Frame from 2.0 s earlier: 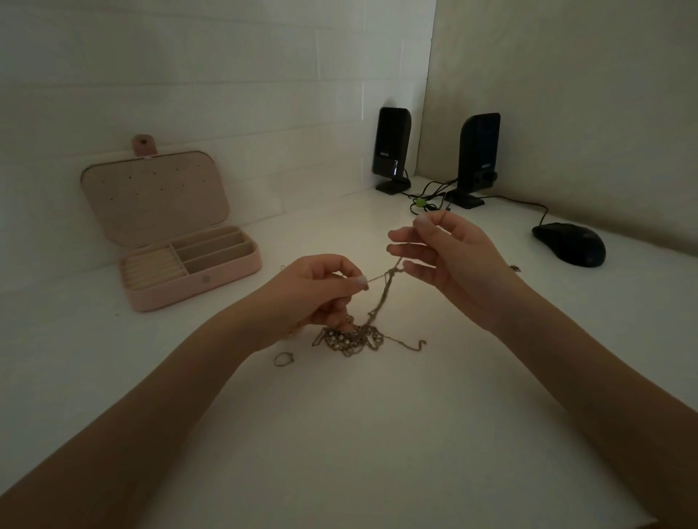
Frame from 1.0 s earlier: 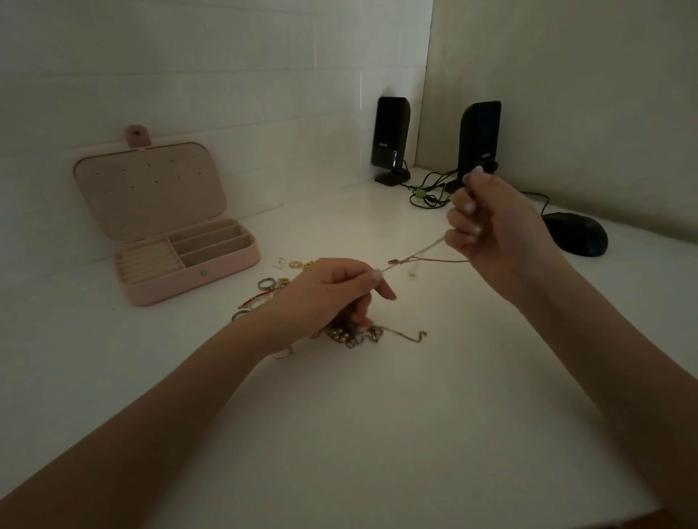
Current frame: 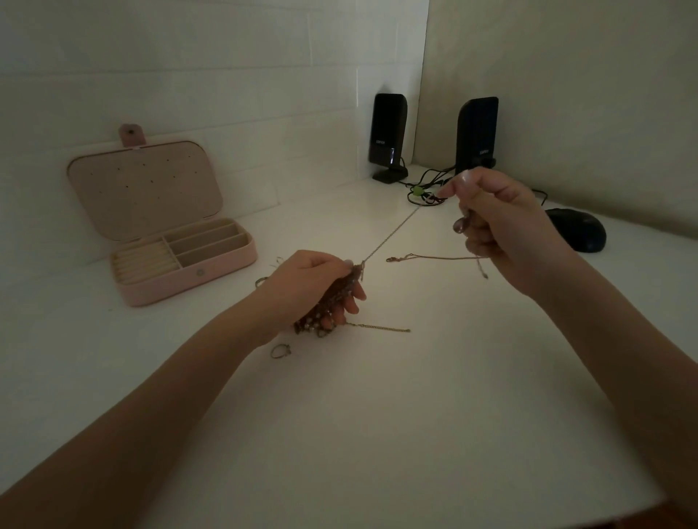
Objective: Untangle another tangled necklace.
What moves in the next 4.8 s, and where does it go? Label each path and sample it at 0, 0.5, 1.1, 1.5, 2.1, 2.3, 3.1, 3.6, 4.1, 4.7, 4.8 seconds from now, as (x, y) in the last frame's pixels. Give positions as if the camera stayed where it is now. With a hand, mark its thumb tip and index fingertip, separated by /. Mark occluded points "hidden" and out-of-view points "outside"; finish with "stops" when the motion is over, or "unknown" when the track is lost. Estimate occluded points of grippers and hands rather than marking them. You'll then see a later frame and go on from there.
tangled bunch of chain necklaces: (336, 300) (381, 317) (359, 320) (346, 308) (355, 306) (359, 308) (363, 308) (363, 307) (352, 308) stops
left hand: (350, 260)/(363, 294) (374, 312)/(386, 299) (385, 280)/(394, 285) (363, 263)/(373, 272) (364, 255)/(370, 259) (362, 255)/(371, 257) (366, 279)/(361, 284) (350, 258)/(354, 265) (371, 279)/(373, 287) (366, 266)/(367, 281) (366, 266)/(368, 280)
right hand: (458, 177)/(438, 193) (465, 172)/(435, 179) (459, 169)/(437, 181) (419, 208)/(413, 233) (370, 283)/(371, 286) (372, 278)/(376, 280) (370, 269)/(371, 276) (373, 265)/(373, 276) (381, 249)/(392, 259) (379, 287)/(381, 291) (373, 271)/(375, 275)

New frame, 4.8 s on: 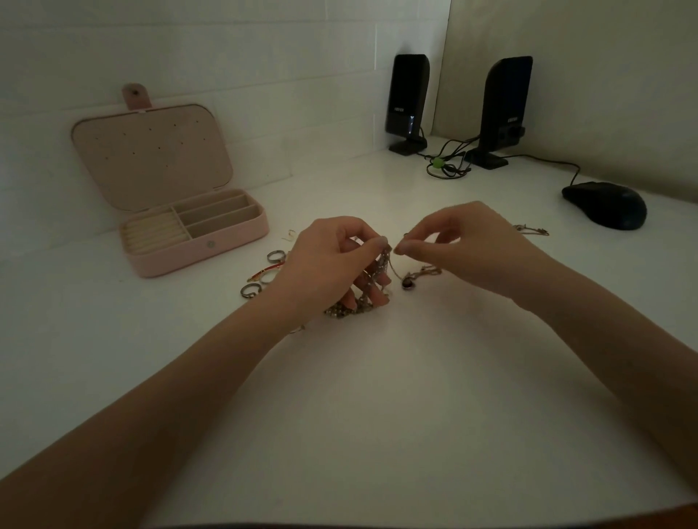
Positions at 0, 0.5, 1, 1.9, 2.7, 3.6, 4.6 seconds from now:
tangled bunch of chain necklaces: (369, 286) (372, 286) (380, 268) (379, 285) (371, 282) (371, 285) (363, 283)
left hand: (384, 239)/(386, 254) (387, 235)/(393, 245) (361, 236)/(366, 249) (393, 251)/(384, 254) (359, 243)/(357, 245) (389, 246)/(380, 253) (353, 216)/(361, 224)
right hand: (392, 245)/(393, 249) (379, 260)/(381, 268) (401, 233)/(396, 246) (392, 247)/(391, 257) (400, 240)/(395, 254) (383, 243)/(379, 241) (407, 232)/(401, 254)

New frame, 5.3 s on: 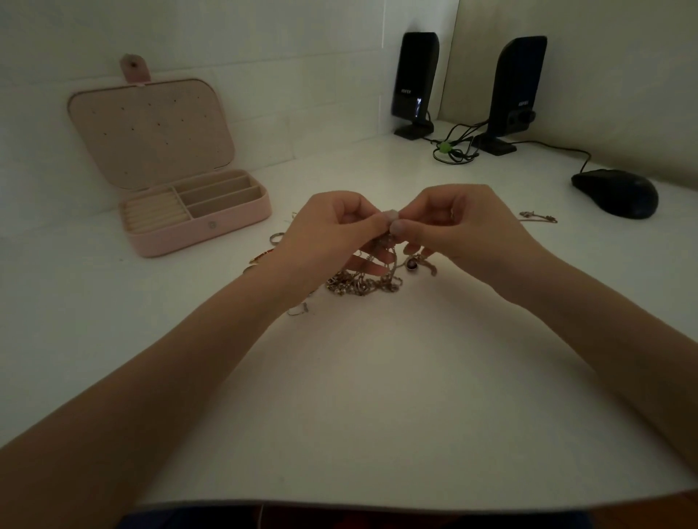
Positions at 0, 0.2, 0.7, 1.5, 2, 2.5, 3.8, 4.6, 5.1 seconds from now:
tangled bunch of chain necklaces: (376, 273) (375, 273) (383, 275) (385, 274) (384, 275) (383, 276) (351, 259) (363, 252) (363, 263)
left hand: (396, 214)/(392, 231) (396, 208)/(392, 232) (392, 221)/(391, 235) (385, 214)/(393, 227) (400, 230)/(389, 235) (385, 236)/(385, 242) (338, 194)/(342, 201) (355, 199)/(359, 228) (373, 194)/(352, 218)
right hand: (389, 228)/(391, 226) (388, 228)/(391, 226) (399, 220)/(391, 227) (395, 206)/(394, 233) (391, 223)/(388, 236) (403, 230)/(405, 239) (409, 234)/(410, 241) (442, 170)/(425, 201) (421, 170)/(415, 204)

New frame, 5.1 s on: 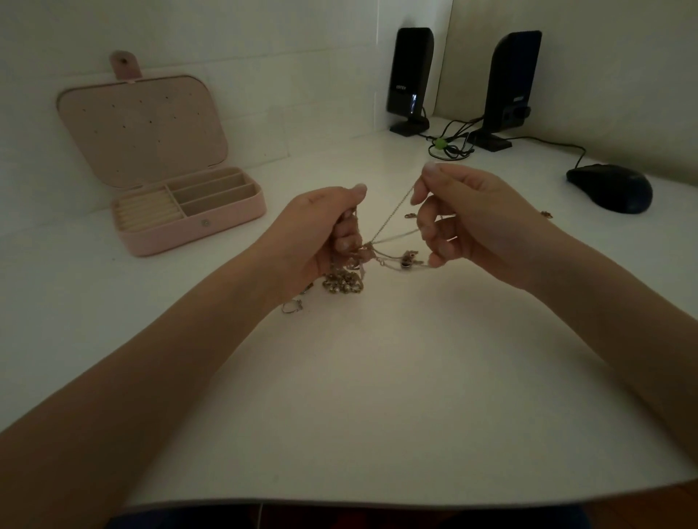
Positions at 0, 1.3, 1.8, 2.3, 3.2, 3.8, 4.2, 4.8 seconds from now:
tangled bunch of chain necklaces: (358, 260) (353, 251) (351, 250) (348, 250) (349, 257) (345, 256) (345, 253) (351, 251)
left hand: (368, 190)/(346, 215) (366, 211)/(366, 230) (352, 207)/(330, 229) (347, 208)/(335, 231) (360, 210)/(370, 237) (334, 197)/(342, 219) (341, 205)/(354, 226) (322, 188)/(345, 209)
right hand: (416, 166)/(409, 200) (426, 174)/(432, 207) (400, 212)/(411, 223) (440, 161)/(433, 180) (413, 210)/(410, 199) (413, 202)/(418, 209) (440, 167)/(444, 178) (454, 153)/(462, 161)

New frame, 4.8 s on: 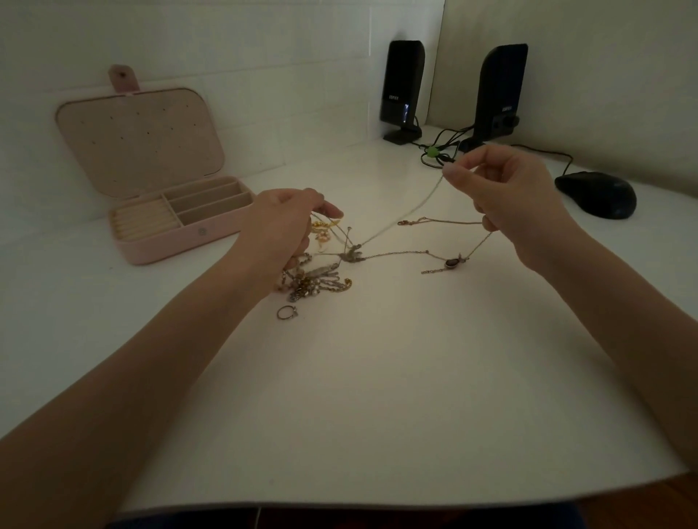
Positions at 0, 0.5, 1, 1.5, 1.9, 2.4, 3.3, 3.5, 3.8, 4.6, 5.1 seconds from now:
tangled bunch of chain necklaces: (345, 259) (343, 249) (350, 248) (341, 255) (343, 258) (343, 262) (340, 265) (342, 265) (347, 258) (361, 228) (376, 217)
left hand: (316, 197)/(339, 217) (317, 200)/(334, 222) (333, 182)/(317, 218) (327, 172)/(342, 192) (341, 188)/(368, 188) (343, 183)/(374, 178) (327, 185)/(353, 178) (325, 200)/(349, 195) (307, 203)/(338, 182) (299, 206)/(314, 163) (285, 206)/(299, 166)
right hand: (443, 163)/(451, 171) (511, 115)/(512, 129) (535, 134)/(529, 142) (470, 194)/(470, 209) (441, 237)/(453, 235) (367, 250)/(370, 252) (364, 234)/(370, 242) (381, 215)/(382, 232) (397, 210)/(394, 217) (452, 165)/(446, 174) (454, 157)/(458, 169)

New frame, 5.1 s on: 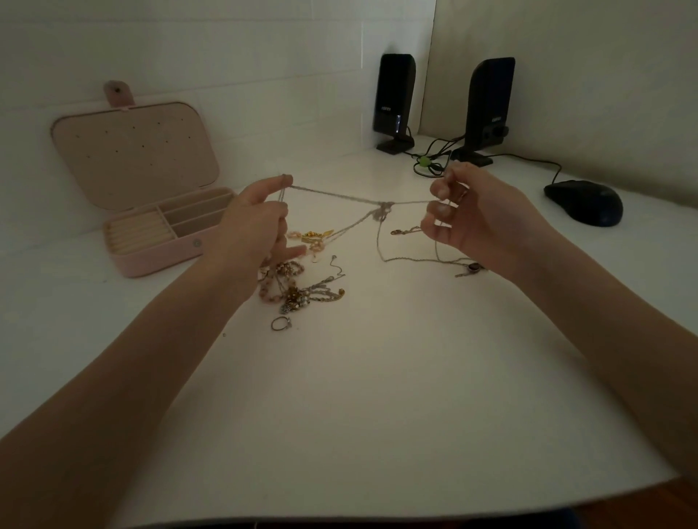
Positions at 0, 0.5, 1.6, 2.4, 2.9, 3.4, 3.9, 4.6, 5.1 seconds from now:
tangled bunch of chain necklaces: (369, 227) (373, 239) (372, 240) (365, 251) (378, 239) (380, 256) (381, 251) (383, 238) (386, 229)
left hand: (279, 217)/(293, 178) (260, 190)/(280, 153) (361, 232)/(361, 241) (362, 220)/(362, 231) (381, 240)/(383, 223) (385, 262)/(379, 256) (370, 235)/(366, 237) (378, 231)/(378, 236) (344, 239)/(353, 244)
right hand: (443, 169)/(447, 180) (398, 225)/(408, 229) (389, 218)/(397, 241) (373, 242)/(377, 241) (385, 217)/(394, 230) (383, 224)/(397, 236) (391, 232)/(409, 246) (396, 213)/(410, 229) (437, 176)/(446, 193)

